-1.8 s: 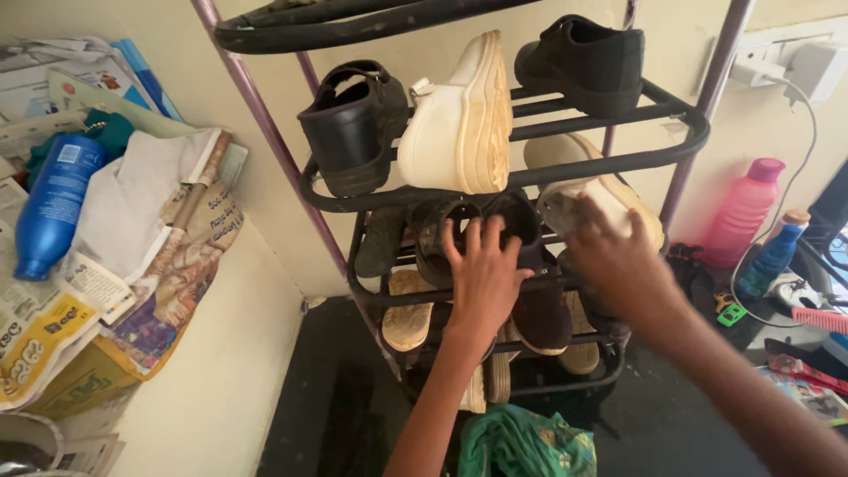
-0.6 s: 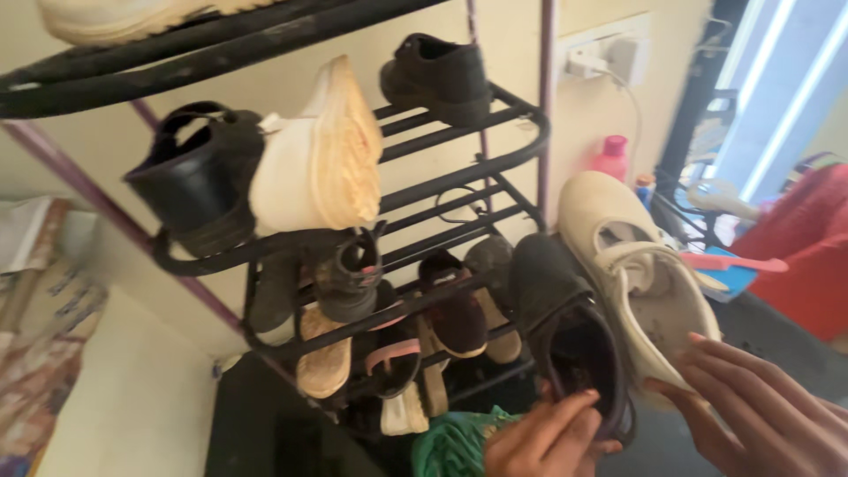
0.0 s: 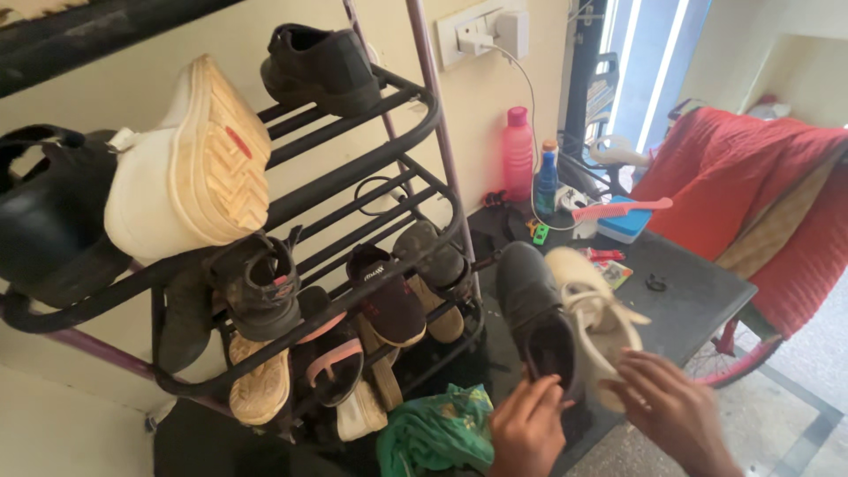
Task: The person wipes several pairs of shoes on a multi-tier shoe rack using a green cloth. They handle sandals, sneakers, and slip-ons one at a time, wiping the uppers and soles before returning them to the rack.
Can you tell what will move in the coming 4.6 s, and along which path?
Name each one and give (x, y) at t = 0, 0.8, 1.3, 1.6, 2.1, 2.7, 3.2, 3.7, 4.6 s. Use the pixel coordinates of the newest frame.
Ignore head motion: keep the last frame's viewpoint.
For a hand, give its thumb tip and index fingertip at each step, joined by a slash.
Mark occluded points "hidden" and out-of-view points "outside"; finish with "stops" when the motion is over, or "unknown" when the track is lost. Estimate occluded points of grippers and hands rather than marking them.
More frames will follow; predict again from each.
white strap canvas shoe: (596, 318) (553, 314) stops
black school shoe: (538, 318) (503, 322) (490, 276) (479, 276) (493, 276) (540, 364) (545, 346) (564, 336) hidden
dark velcro shoe with red tag: (258, 285) (258, 285) (258, 285) (251, 271) (372, 313) (480, 367) (490, 356) (520, 353) hidden
left hand: (563, 402)/(555, 388) (539, 403)/(522, 395) (323, 327)/(307, 321) (303, 280)/(266, 290) (423, 374)/(382, 382) (503, 411)/(480, 412) (517, 401)/(498, 402) (546, 393)/(524, 383) (424, 350)/(399, 345)
right hand: (614, 386)/(620, 370) (551, 366)/(526, 312) (508, 376)/(531, 345) (502, 373)/(520, 332) (513, 367)/(532, 326) (547, 434)/(561, 397) (548, 411)/(563, 383) (572, 396)/(587, 371) (504, 338)/(502, 302)

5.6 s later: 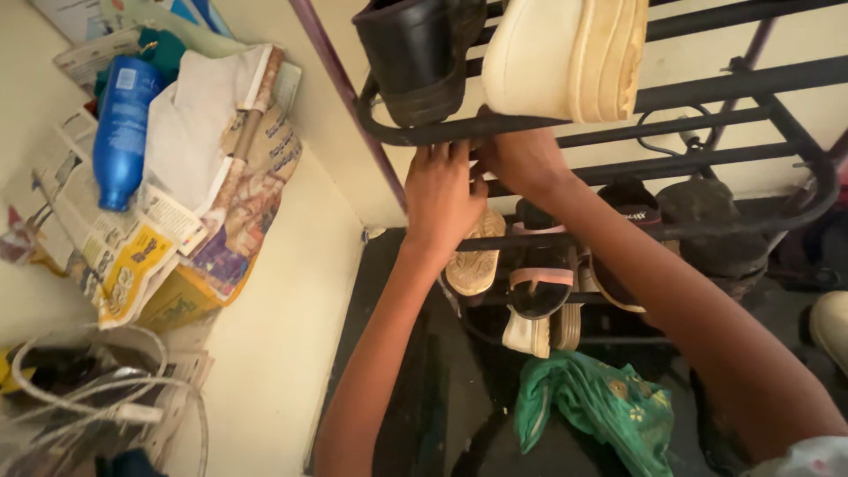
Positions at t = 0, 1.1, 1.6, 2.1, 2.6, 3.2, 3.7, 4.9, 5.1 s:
black sandal with pink straps: (464, 166) (525, 177) (373, 397) (385, 397) (402, 383) stops
green cloth: (596, 404) (596, 404) (596, 404) (596, 404) (596, 404) (596, 404) (606, 400) (643, 361) (664, 298)
left hand: (469, 173)/(466, 136) (497, 155)/(497, 128) (316, 402)/(321, 394) (364, 411)/(366, 411) (383, 331)/(373, 317) (584, 397)/(568, 365) (561, 409)/(576, 360) (639, 405)/(626, 404) (645, 364)/(637, 370)
right hand: (481, 150)/(479, 140) (575, 164)/(545, 130) (392, 398)/(358, 392) (393, 412)/(375, 400) (449, 367)/(424, 354) (590, 453)/(574, 377) (607, 436)/(589, 392) (677, 410)/(647, 370) (708, 369)/(684, 326)

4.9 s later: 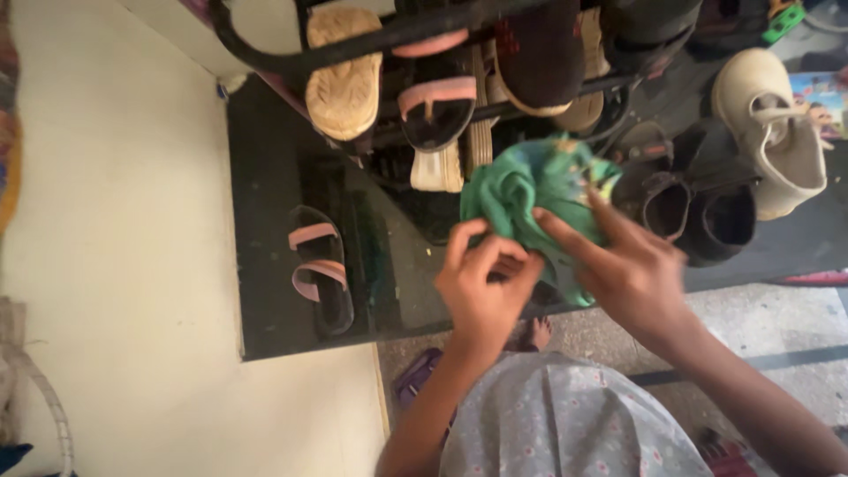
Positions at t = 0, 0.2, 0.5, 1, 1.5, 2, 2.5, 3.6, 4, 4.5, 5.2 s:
green cloth: (537, 199) (544, 112) outside outside outside outside (347, 7) outside (360, 28) outside outside
left hand: (533, 250)/(520, 253) (523, 216)/(509, 230) outside outside outside outside outside outside (309, 18)/outside outside outside
right hand: (574, 243)/(540, 210) (604, 198)/(570, 151) (402, 26)/outside outside outside outside (342, 7)/outside outside (330, 12)/outside outside outside

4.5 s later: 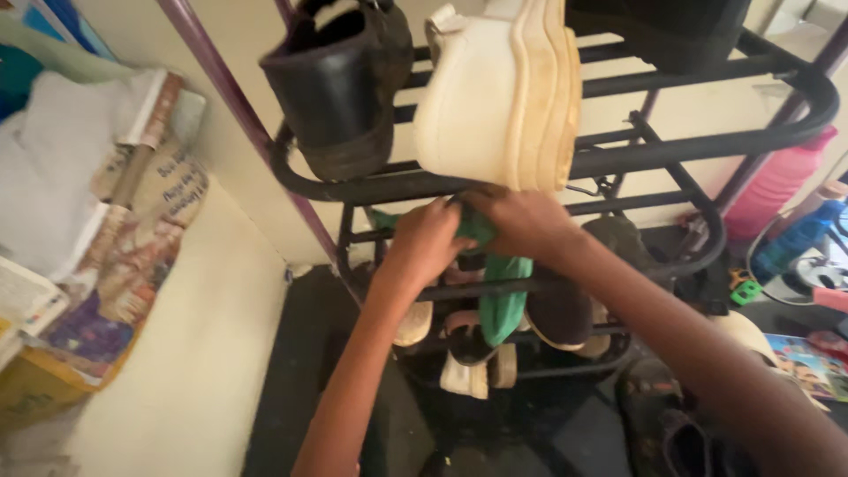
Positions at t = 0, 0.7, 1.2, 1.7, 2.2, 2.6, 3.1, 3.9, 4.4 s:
green cloth: (490, 252) (617, 243) (554, 251) (435, 256) (465, 251) (581, 241) (634, 250) (451, 255) (502, 248)
left hand: (473, 245)/(455, 221) (601, 228)/(593, 210) (512, 241)/(508, 220) (401, 257)/(391, 232) (441, 253)/(429, 222) (544, 223)/(544, 213) (599, 241)/(594, 222) (417, 256)/(409, 236) (468, 246)/(464, 217)
right hand: (477, 250)/(462, 199) (633, 242)/(615, 173) (555, 254)/(532, 194) (431, 260)/(410, 210) (473, 251)/(446, 198) (590, 239)/(566, 180) (643, 246)/(616, 192) (452, 252)/(423, 219) (492, 247)/(462, 201)

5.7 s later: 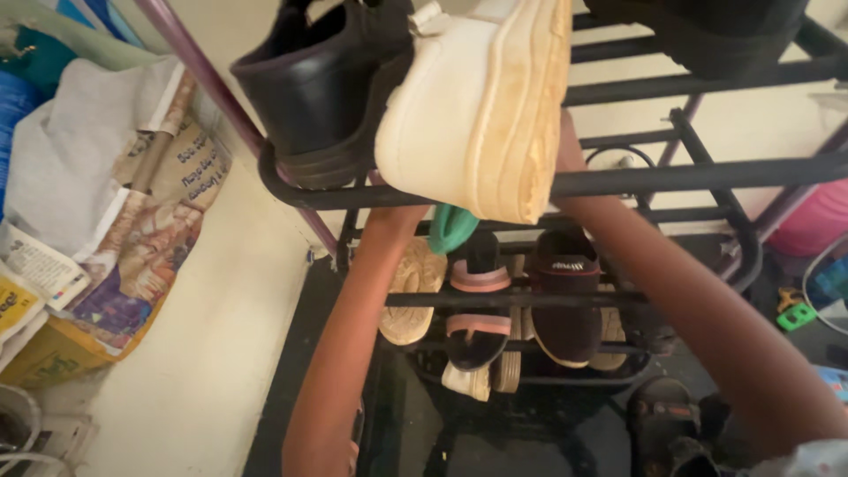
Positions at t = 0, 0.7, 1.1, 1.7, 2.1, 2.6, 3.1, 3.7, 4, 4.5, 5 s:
green cloth: (453, 225) (437, 221) (415, 225) (618, 166) (583, 178) (408, 224) (499, 249) (625, 223) (492, 226) (426, 247) (608, 261)
left hand: (457, 156)/(436, 115) (419, 191)/(401, 145) (421, 173)/(413, 145) (608, 181)/(602, 154) (528, 198)/(533, 174) (402, 173)/(394, 140) (519, 186)/(522, 131) (599, 236)/(621, 171) (476, 235)/(482, 197) (417, 268)/(425, 196) (644, 351)/(671, 252)
right hand: (496, 138)/(497, 120) (492, 148)/(472, 148) (463, 195)/(456, 178) (648, 197)/(619, 144) (606, 210)/(576, 166) (444, 209)/(436, 182) (525, 208)/(517, 185) (617, 252)/(593, 193) (488, 254)/(477, 213) (443, 274)/(418, 238) (645, 362)/(627, 313)

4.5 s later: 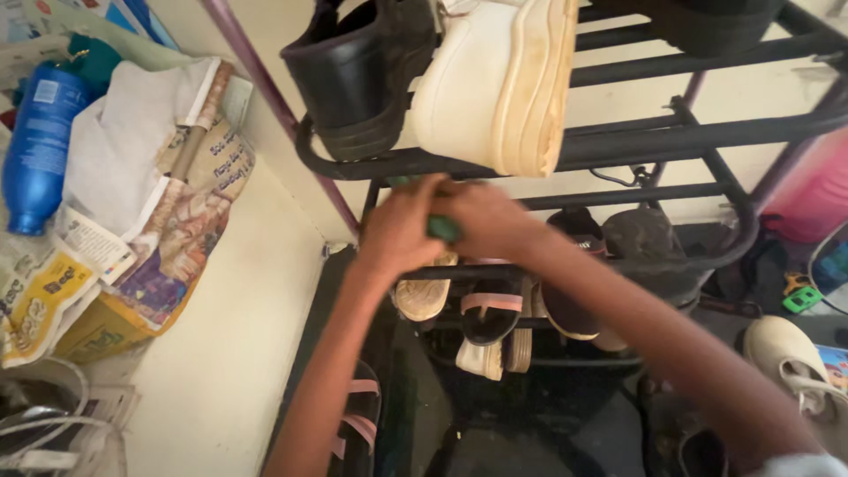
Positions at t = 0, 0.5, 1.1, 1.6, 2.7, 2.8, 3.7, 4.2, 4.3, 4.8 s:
green cloth: (440, 223) (609, 223) (433, 237) (471, 259) (620, 276) (572, 280) (440, 207) (434, 225) (436, 228) (534, 200)
left hand: (432, 243)/(437, 175) (646, 301)/(665, 209) (404, 301)/(405, 250) (489, 313)/(498, 258) (610, 320)/(609, 261) (563, 322)/(549, 268) (422, 169)/(418, 165) (391, 194)/(390, 187) (371, 197)/(371, 182) (390, 202)/(388, 194)
right hand: (457, 247)/(433, 215) (648, 315)/(629, 271) (433, 303)/(410, 288) (519, 315)/(495, 296) (648, 331)/(604, 300) (591, 327)/(560, 305) (480, 165)/(465, 143) (459, 194)/(444, 175) (457, 197)/(442, 178) (562, 199)/(546, 176)

